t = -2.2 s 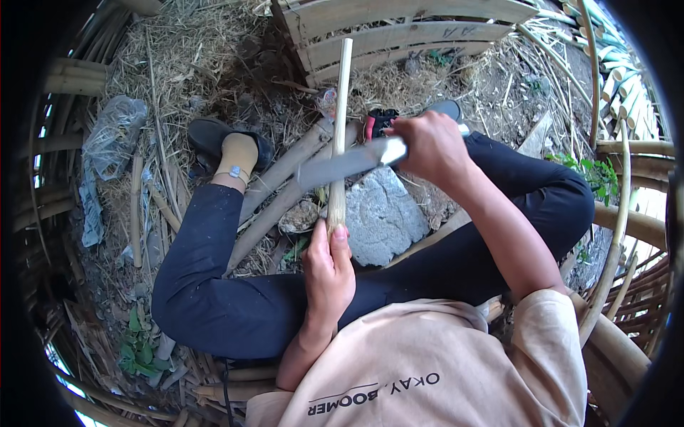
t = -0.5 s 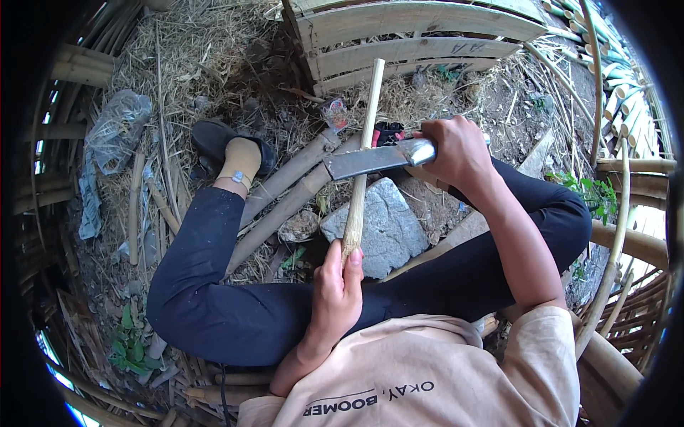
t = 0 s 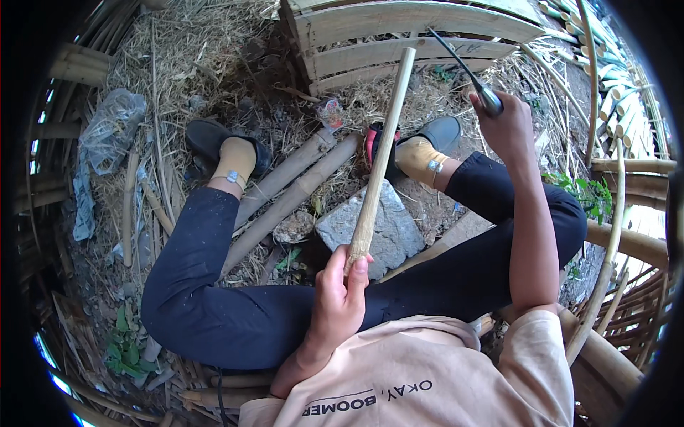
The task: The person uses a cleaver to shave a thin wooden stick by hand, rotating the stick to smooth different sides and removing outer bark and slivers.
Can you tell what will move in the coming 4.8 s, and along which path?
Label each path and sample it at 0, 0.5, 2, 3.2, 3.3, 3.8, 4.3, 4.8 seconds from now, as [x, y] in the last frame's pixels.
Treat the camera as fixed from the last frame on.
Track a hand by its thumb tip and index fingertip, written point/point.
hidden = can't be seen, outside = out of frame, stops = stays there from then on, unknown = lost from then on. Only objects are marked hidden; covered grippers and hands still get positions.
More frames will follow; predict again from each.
thin wooden stick: [369, 208] [347, 212] [358, 212] [350, 195] [350, 195] [350, 197] [328, 205] [389, 223]
metal cleaver: [477, 84] [378, 178] [428, 119] [365, 207] [365, 207] [366, 211] [445, 124] [447, 116]
left hand: [362, 258]/[367, 263] [345, 249]/[356, 256] [356, 254]/[362, 257] [348, 248]/[355, 241] [349, 248]/[355, 241] [349, 247]/[355, 240] [332, 243]/[339, 238] [380, 257]/[382, 251]
right hand: [476, 101]/[482, 99] [411, 180]/[409, 168] [426, 142]/[437, 138] [402, 209]/[410, 194] [402, 209]/[410, 194] [412, 212]/[416, 193] [489, 137]/[494, 124] [491, 131]/[492, 113]

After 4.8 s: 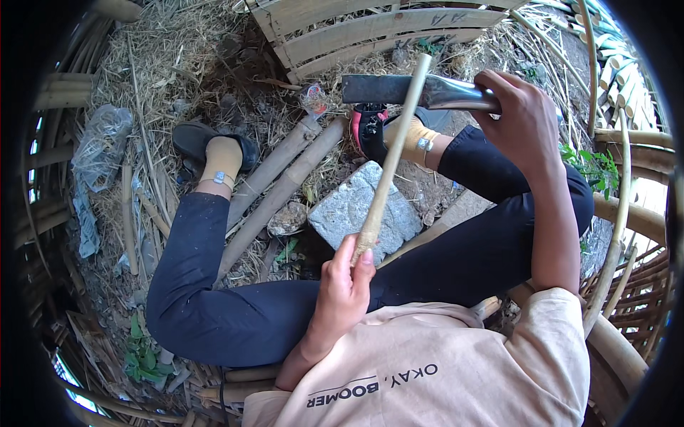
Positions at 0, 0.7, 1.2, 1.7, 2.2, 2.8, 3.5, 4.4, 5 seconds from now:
thin wooden stick: [376, 211] [320, 198] [324, 188] [361, 220] [331, 209] [330, 203] [338, 220] [282, 205] [338, 191]
metal cleaver: [430, 92] [444, 70] [345, 206] [419, 76] [366, 173] [429, 31] [387, 178] [375, 164] [419, 67]
left hand: [369, 248]/[372, 240] [327, 238]/[334, 233] [327, 237]/[334, 234] [354, 251]/[358, 253] [332, 239]/[341, 244] [330, 246]/[338, 251] [340, 246]/[346, 255] [292, 221]/[302, 226] [339, 229]/[341, 242]
right hand: [481, 104]/[480, 84] [475, 102]/[482, 86] [394, 200]/[399, 192] [434, 100]/[445, 98] [406, 166]/[405, 158] [463, 63]/[458, 49] [417, 159]/[416, 150] [401, 173]/[406, 163] [436, 96]/[437, 87]

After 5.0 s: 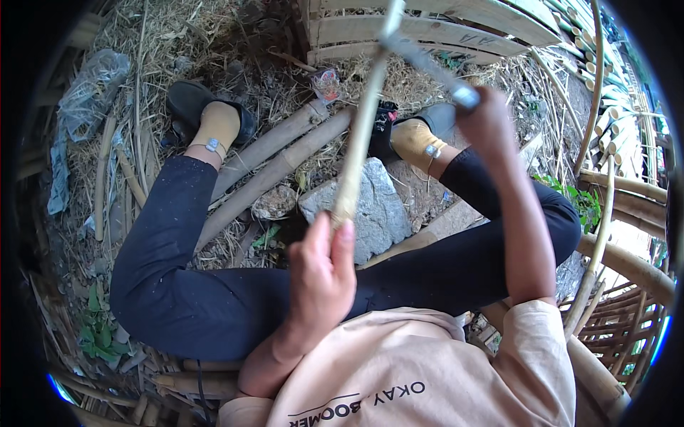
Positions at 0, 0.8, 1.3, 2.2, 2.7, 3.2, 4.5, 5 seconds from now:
thin wooden stick: [349, 181] [344, 172] [326, 176] [326, 178] [321, 153] [335, 161] [345, 185] [346, 182]
metal cleaver: [444, 79] [374, 184] [479, 73] [373, 162] [368, 174] [375, 178] [408, 122] [480, 81]
left hand: [347, 221]/[343, 236] [342, 210]/[339, 199] [330, 205]/[322, 219] [329, 209]/[328, 206] [321, 203]/[328, 210] [315, 204]/[336, 219] [329, 219]/[344, 242] [332, 216]/[350, 232]
right hand: [454, 109]/[455, 101] [398, 176]/[398, 167] [461, 96]/[472, 99] [377, 188]/[392, 168] [381, 192]/[399, 176] [401, 184]/[400, 171] [426, 122]/[418, 103] [458, 98]/[465, 110]

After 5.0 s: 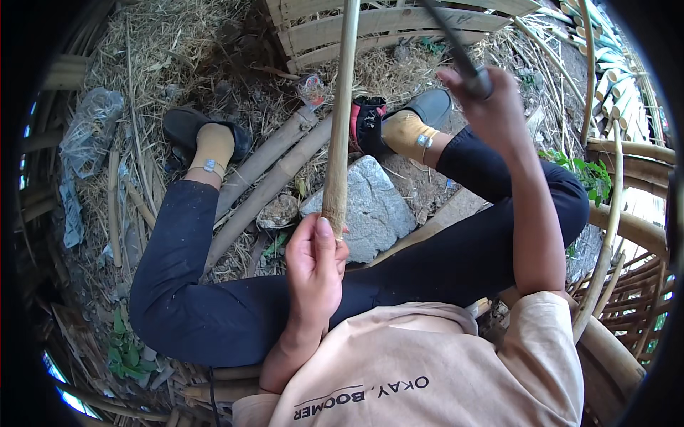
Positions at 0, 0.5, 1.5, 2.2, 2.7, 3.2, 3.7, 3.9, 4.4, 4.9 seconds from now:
thin wooden stick: [336, 184] [334, 191] [326, 189] [341, 190] [326, 190] [365, 195] [334, 186] [331, 197] [333, 191] [335, 193]
metal cleaver: [462, 59] [372, 127] [379, 112] [374, 147] [373, 134] [454, 55] [469, 51] [402, 130] [362, 156] [373, 142]
left hand: [324, 219]/[346, 232] [328, 231]/[343, 246] [331, 232]/[352, 247] [309, 219]/[343, 234] [318, 226]/[338, 239] [350, 234]/[363, 242] [319, 228]/[343, 235] [322, 227]/[342, 232] [345, 228]/[344, 229] [347, 230]/[340, 230]
right hand: [442, 81]/[453, 92] [406, 112]/[408, 105] [429, 90]/[425, 81] [399, 162]/[397, 153] [395, 119]/[403, 115] [452, 66]/[461, 64] [472, 72]/[474, 59] [428, 116]/[429, 107] [402, 155]/[399, 145] [400, 132]/[400, 125]

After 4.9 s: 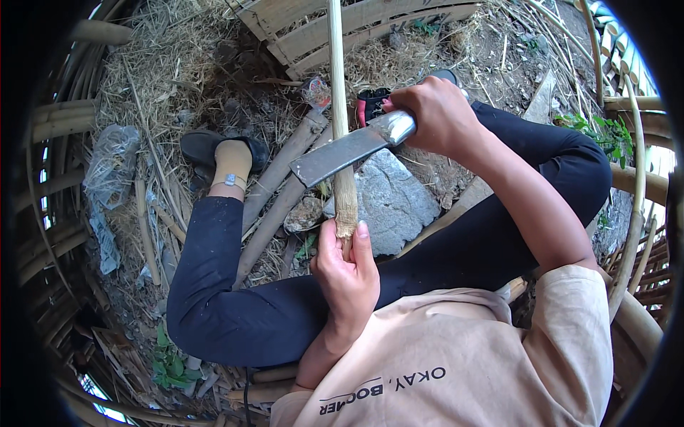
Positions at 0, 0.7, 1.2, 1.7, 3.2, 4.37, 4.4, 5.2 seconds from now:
thin wooden stick: [345, 190] [363, 193] [341, 194] [342, 193] [360, 189] [387, 196] [389, 196] [376, 195]
metal cleaver: [377, 135] [439, 24] [380, 144] [387, 80] [393, 68] [446, 6] [457, 1] [433, 17]
left hand: [362, 225]/[355, 225] [374, 230]/[370, 232] [360, 225]/[358, 235] [356, 235]/[359, 240] [370, 230]/[372, 239] [388, 241]/[386, 253] [386, 242]/[384, 253] [386, 246]/[381, 250]
right hand: [403, 120]/[401, 113] [454, 41]/[453, 26] [419, 127]/[412, 117] [420, 65]/[418, 52] [420, 80]/[412, 67] [465, 31]/[463, 25] [470, 26]/[472, 25] [457, 44]/[452, 35]

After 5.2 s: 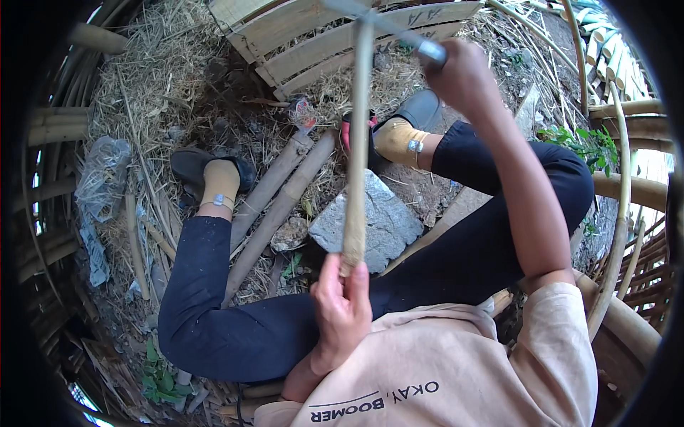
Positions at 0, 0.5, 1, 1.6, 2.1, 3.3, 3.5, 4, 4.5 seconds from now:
thin wooden stick: [355, 219] [326, 213] [209, 175] [304, 169] [319, 190] [290, 177] [283, 177] [282, 173] [304, 169]
metal cleaver: [411, 39] [416, 64] [412, 77] [376, 135] [382, 150] [381, 99] [407, 83] [400, 85] [405, 81]
left hand: [365, 267]/[361, 271] [338, 255]/[339, 261] [222, 187]/[242, 188] [312, 204]/[322, 197] [301, 206]/[336, 229] [288, 207]/[316, 219] [280, 208]/[308, 215] [280, 203]/[307, 210] [290, 183]/[305, 173]
right hand: [435, 66]/[430, 57] [412, 82]/[424, 84] [396, 110]/[419, 114] [393, 151]/[390, 136] [392, 154]/[386, 141] [390, 120]/[399, 111] [384, 129]/[408, 141] [380, 113]/[390, 128] [388, 92]/[395, 103]

